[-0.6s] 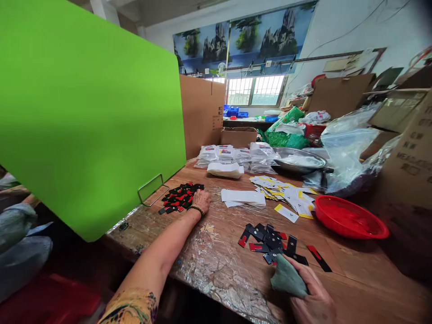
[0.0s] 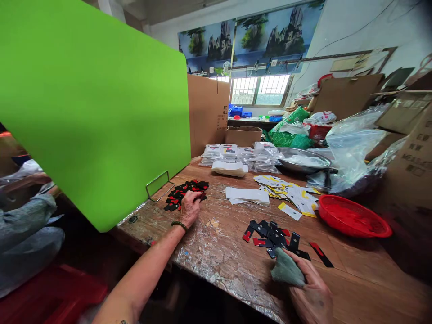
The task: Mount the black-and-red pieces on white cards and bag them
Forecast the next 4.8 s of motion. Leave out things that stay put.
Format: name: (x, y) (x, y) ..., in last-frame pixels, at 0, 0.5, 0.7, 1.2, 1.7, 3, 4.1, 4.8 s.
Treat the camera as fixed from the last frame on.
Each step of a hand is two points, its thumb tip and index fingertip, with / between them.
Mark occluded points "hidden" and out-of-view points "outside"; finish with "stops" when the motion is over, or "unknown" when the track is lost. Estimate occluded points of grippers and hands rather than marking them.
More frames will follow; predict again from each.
grey-green cloth: (287, 269) (244, 233) (275, 235) (256, 241) hidden (298, 274) hidden (275, 266)
black-and-red pieces: (200, 195) (240, 213) (252, 228) hidden hidden hidden hidden hidden
left hand: (199, 200)/(205, 196) (250, 226)/(243, 219) (258, 220)/(251, 214) (262, 225)/(255, 225) (221, 215)/(222, 209) (207, 215)/(208, 213) (237, 218)/(244, 214) (193, 194)/(199, 193)
right hand: (287, 271)/(282, 252) (246, 237)/(239, 217) (277, 239)/(272, 225) (265, 257)/(258, 224) unknown

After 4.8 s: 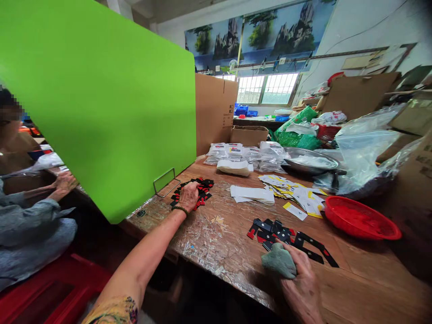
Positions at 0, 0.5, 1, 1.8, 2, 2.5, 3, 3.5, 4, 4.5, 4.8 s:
grey-green cloth: (279, 261) (287, 264) (294, 267) (305, 260) (290, 266) (255, 243) (320, 262) (263, 254) (261, 232) (297, 255) (257, 248)
black-and-red piece: hidden hidden hidden hidden hidden hidden hidden hidden (199, 213) (210, 218) (217, 222)
left hand: (199, 190)/(204, 189) (255, 229)/(259, 226) (201, 197)/(205, 197) (230, 207)/(234, 202) (206, 198)/(208, 198) (238, 226)/(241, 222) (223, 210)/(230, 206) (201, 199)/(205, 198) (245, 243)/(252, 240) (201, 213)/(204, 216) (219, 223)/(222, 223)

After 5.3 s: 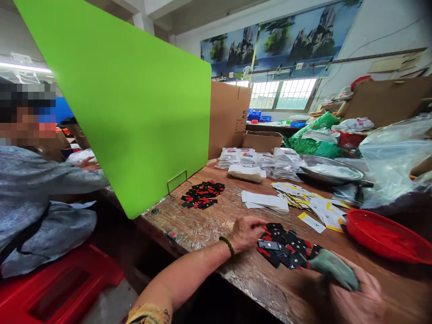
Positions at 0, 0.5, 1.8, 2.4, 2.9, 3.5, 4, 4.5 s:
grey-green cloth: (296, 268) (322, 282) (331, 285) (299, 272) (259, 241) (291, 241) (279, 235) (321, 302)
black-and-red pieces: hidden hidden hidden (183, 196) (214, 207) (263, 225) (268, 220) hidden
left hand: (257, 226)/(262, 222) (189, 198)/(193, 199) (192, 204)/(194, 202) (191, 200)/(189, 198) (263, 246)/(254, 236) (266, 221)/(262, 222) (274, 222)/(270, 221) (205, 208)/(203, 205)

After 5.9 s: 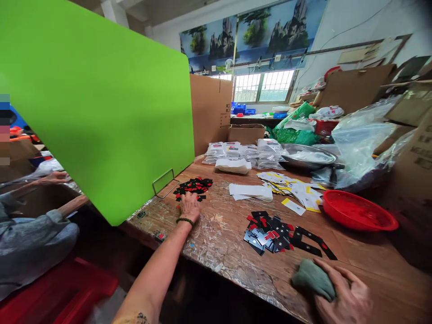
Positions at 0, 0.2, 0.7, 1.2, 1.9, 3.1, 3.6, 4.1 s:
grey-green cloth: hidden (314, 281) (302, 269) (270, 222) (258, 239) (269, 253) (304, 244) (309, 272)
black-and-red pieces: hidden (197, 201) (200, 206) (252, 227) (252, 221) hidden hidden hidden
black-and-red piece: hidden hidden hidden hidden hidden (198, 203) (259, 224) hidden
left hand: (201, 203)/(204, 200) (191, 204)/(195, 202) (199, 208)/(200, 203) (257, 235)/(254, 227) (262, 231)/(250, 225) (196, 211)/(197, 209) (255, 230)/(258, 224) (177, 209)/(181, 208)

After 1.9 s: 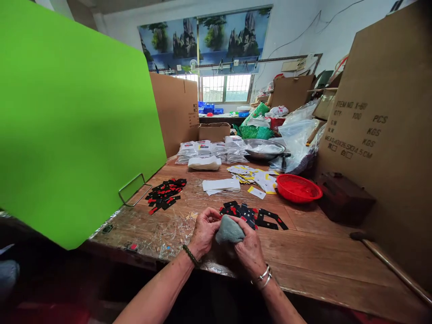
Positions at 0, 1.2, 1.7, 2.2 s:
grey-green cloth: (229, 231) (239, 241) (265, 227) (271, 249)
black-and-red piece: hidden (172, 209) (230, 217) hidden
left hand: (230, 223)/(221, 219) (170, 217)/(172, 214) (227, 223)/(229, 217) (150, 219)/(155, 217)
right hand: (233, 237)/(226, 219) (241, 245)/(234, 229) (266, 234)/(265, 218) (274, 254)/(271, 236)

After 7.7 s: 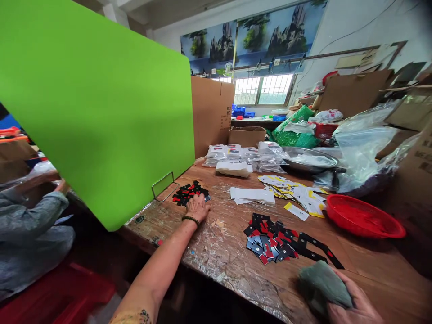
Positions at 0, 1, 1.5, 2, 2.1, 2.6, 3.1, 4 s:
grey-green cloth: (325, 285) (321, 273) (323, 282) (247, 248) (244, 238) (290, 232) (307, 251) (344, 290)
black-and-red pieces: hidden hidden hidden (233, 221) (243, 222) (246, 228) (265, 240) hidden
left hand: (208, 207)/(206, 202) (242, 220)/(248, 216) (201, 198)/(206, 198) (227, 216)/(229, 214) (243, 231)/(242, 225) (255, 236)/(251, 226) (271, 249)/(270, 240) (192, 203)/(196, 201)
right hand: (332, 300)/(327, 271) (323, 279)/(321, 256) (328, 289)/(324, 267) (251, 247)/(251, 223) (243, 237)/(247, 216) (290, 237)/(290, 217) unknown

